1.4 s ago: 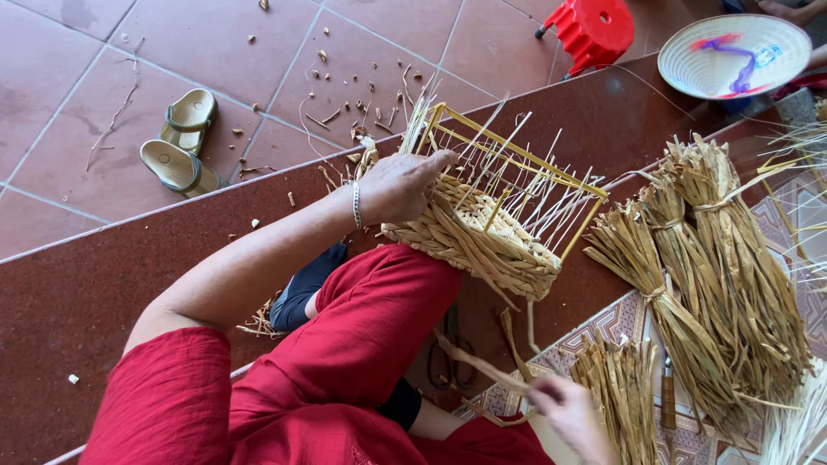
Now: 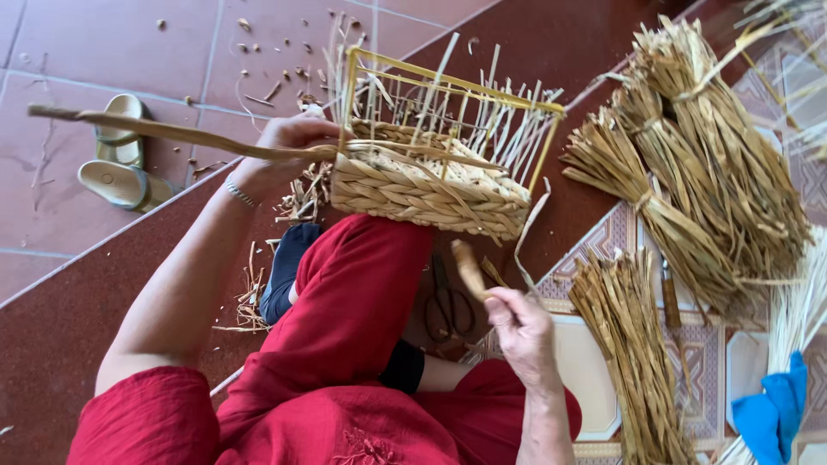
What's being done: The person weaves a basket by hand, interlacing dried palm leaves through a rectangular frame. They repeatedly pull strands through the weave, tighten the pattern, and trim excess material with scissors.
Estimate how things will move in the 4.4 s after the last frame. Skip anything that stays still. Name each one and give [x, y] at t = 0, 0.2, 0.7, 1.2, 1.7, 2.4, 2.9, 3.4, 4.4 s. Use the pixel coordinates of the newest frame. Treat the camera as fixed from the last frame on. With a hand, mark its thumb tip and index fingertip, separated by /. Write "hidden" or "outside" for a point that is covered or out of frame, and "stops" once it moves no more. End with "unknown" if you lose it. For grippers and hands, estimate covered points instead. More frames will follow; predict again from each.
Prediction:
long brown dried leaf strand: [220, 142] [245, 118] [269, 98] [267, 104] [265, 138] [448, 125] [460, 126] [451, 139] [401, 183]
pale dried leaf strand: [469, 271] [471, 234] [383, 159] [372, 157] [429, 208] [454, 239] [426, 221] [397, 203] [413, 240]
left hand: [337, 149]/[346, 136] [352, 152]/[357, 144] [356, 149]/[366, 140] [352, 137]/[364, 140] [352, 164]/[356, 146] [352, 169]/[355, 148] [371, 162]/[374, 154] [379, 173]/[380, 160] [387, 182]/[373, 156]
right hand: [485, 298]/[484, 289] [475, 261]/[482, 242] [385, 156]/[385, 143] [371, 159]/[370, 153] [311, 181]/[314, 143] [381, 161]/[384, 158] [384, 168]/[395, 140] [387, 181]/[380, 169] [412, 189]/[424, 188]

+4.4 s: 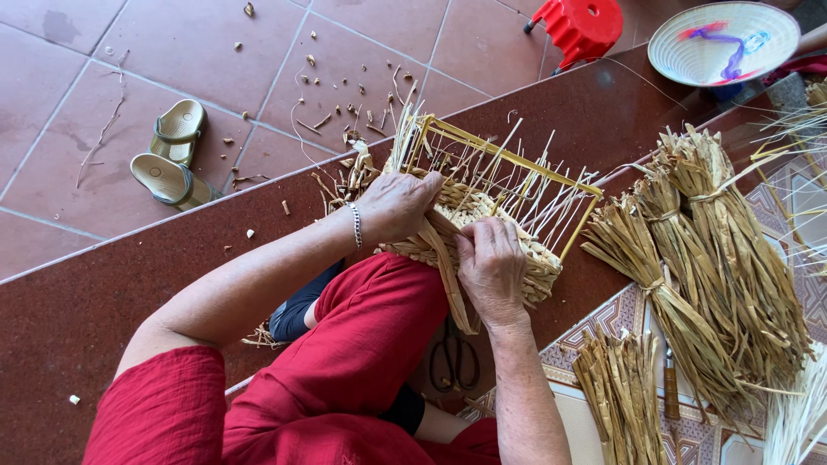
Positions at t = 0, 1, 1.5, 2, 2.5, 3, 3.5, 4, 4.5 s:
long brown dried leaf strand: [446, 226] [461, 238] [476, 237] [460, 230] [467, 236] [466, 234] [488, 270] [469, 245] [480, 247]
left hand: [432, 223]/[424, 198] [433, 208]/[467, 208] [455, 232]/[447, 221] [439, 223]/[444, 213] [457, 202]/[453, 173] [458, 207]/[475, 210] [473, 231]/[465, 221] [460, 224]/[462, 210] [462, 211]/[471, 176]
right hand: [455, 232]/[466, 233] [476, 259]/[480, 257] [489, 230]/[492, 234] [455, 221]/[480, 224] [451, 258]/[489, 250] [471, 249]/[478, 248] [497, 224]/[496, 220] [475, 222]/[493, 233] [493, 261]/[513, 265]

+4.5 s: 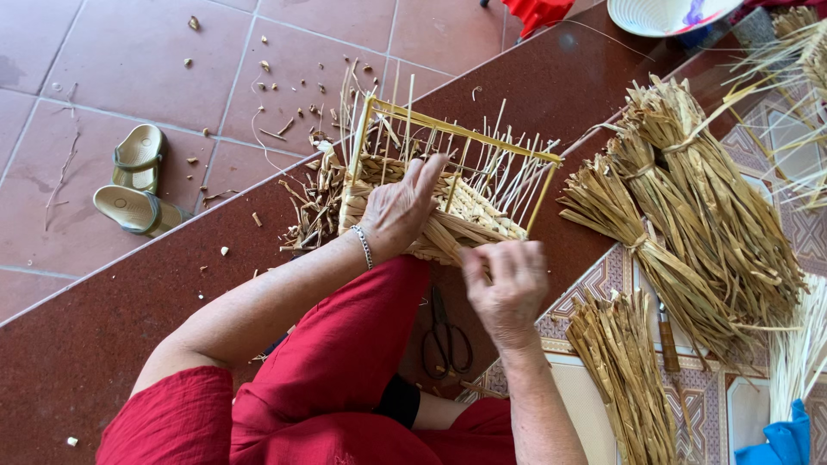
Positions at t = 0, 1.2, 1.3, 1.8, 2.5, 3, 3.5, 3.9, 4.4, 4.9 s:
broad tan dried leaf strand: hidden [445, 142] [444, 144] [451, 149] [478, 112] [398, 108] [406, 175] [463, 203] [478, 203] [479, 201]
left hand: [428, 201]/[432, 165] [459, 227]/[423, 225] [465, 226]/[424, 226] [360, 171]/[353, 163] [365, 161]/[352, 168] [451, 162]/[429, 140] [429, 184]/[430, 175] [441, 193]/[443, 186] [433, 188]/[430, 181] [420, 161]/[423, 163]
right hand: [463, 247]/[484, 250] [456, 198]/[454, 176] [450, 201]/[446, 179] [461, 208]/[459, 195] [472, 197]/[468, 185] [487, 202]/[477, 189] [504, 217]/[502, 217] [496, 233]/[498, 224] [523, 253]/[523, 244] [529, 257]/[519, 252]

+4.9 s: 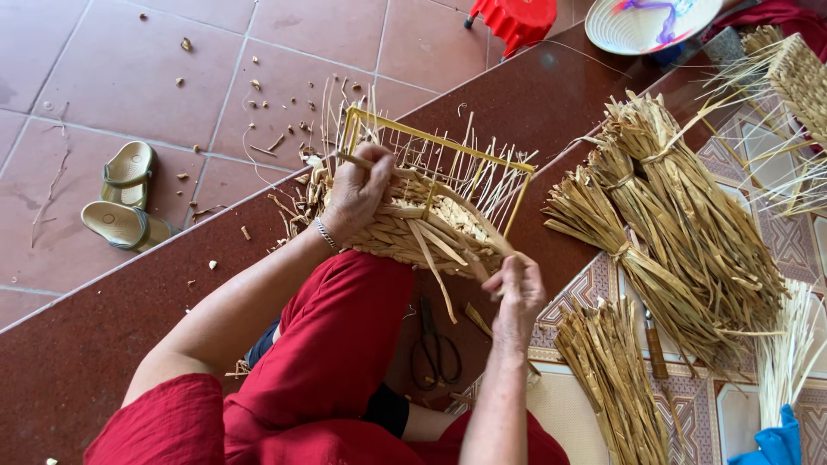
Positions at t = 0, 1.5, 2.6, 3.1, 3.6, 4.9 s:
rectangular woven basket with yellow frame: [426, 194] [422, 196] [412, 207] [413, 204] [419, 203] [411, 193]
broad tan dried leaf strand: [459, 207] [478, 237] [446, 250] [448, 256] [457, 269] [460, 285]
left hand: [400, 170]/[403, 172] [434, 184]/[412, 173] [418, 225]/[399, 234] [424, 218]/[405, 218] [415, 258]/[435, 244] [438, 237]/[432, 228]
right hand: [510, 259]/[500, 255] [500, 257]/[494, 259] [468, 264]/[475, 273] [471, 273]/[480, 291] [479, 246]/[465, 226] [453, 234]/[459, 217]

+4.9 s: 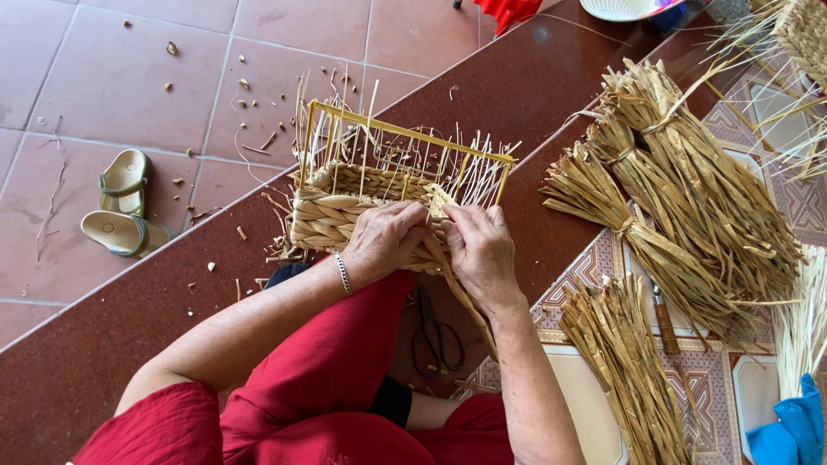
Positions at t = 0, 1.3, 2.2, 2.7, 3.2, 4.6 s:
broad tan dried leaf strand: [452, 278] [444, 260] [457, 294] [457, 291] [457, 294] hidden
tan dried leaf strand: hidden [528, 336] [519, 310] [506, 240] [497, 251] [562, 250]
left hand: [428, 230]/[420, 222] [442, 214]/[434, 210] [436, 209]/[436, 198] [432, 218]/[431, 210] [420, 241]/[422, 235] [444, 247]/[440, 236]
right hand: [442, 226]/[449, 209] [446, 236]/[463, 251] [490, 300]/[501, 288] [509, 252]/[512, 250] [440, 224]/[456, 229] [476, 221]/[480, 209]

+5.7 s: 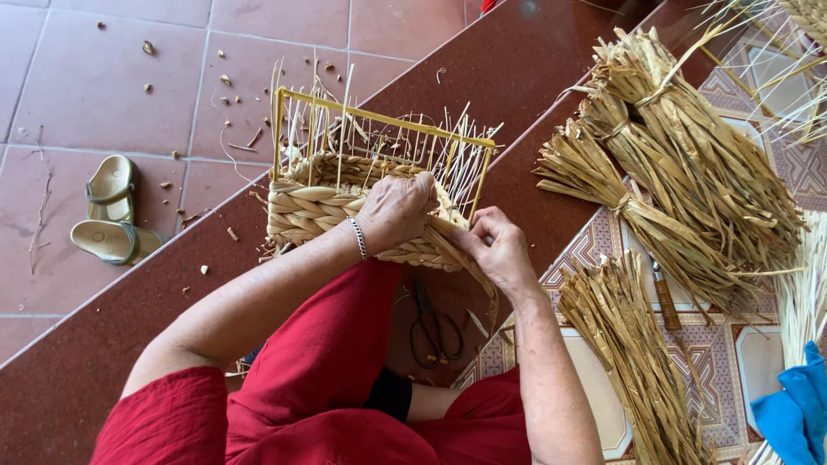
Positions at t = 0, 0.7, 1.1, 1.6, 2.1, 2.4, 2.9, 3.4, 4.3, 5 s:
rectangular woven basket with yellow frame: [377, 183] [374, 183] [375, 181] [375, 184] [373, 180] [374, 182] [360, 174] [370, 178] [358, 174] [360, 168]
tan dried leaf strand: [465, 258] [484, 246] [480, 235] [497, 275] [466, 244] [480, 260] [478, 263] [472, 265] [468, 263] [476, 257]
left hand: [433, 202]/[426, 195] [437, 225]/[461, 206] [440, 229]/[460, 216] [462, 228]/[450, 224] [446, 222]/[436, 210] [450, 206]/[442, 201] [431, 215]/[431, 203] [420, 208]/[424, 197] [415, 208]/[419, 195] [429, 219]/[428, 215]
right hand: [456, 234]/[473, 247] [490, 260]/[493, 246] [496, 224]/[498, 220] [503, 213]/[507, 219] [465, 222]/[470, 230] [469, 232]/[472, 239] [506, 288]/[500, 300] [584, 302]/[586, 306] [590, 291]/[594, 296] [500, 235]/[504, 236]

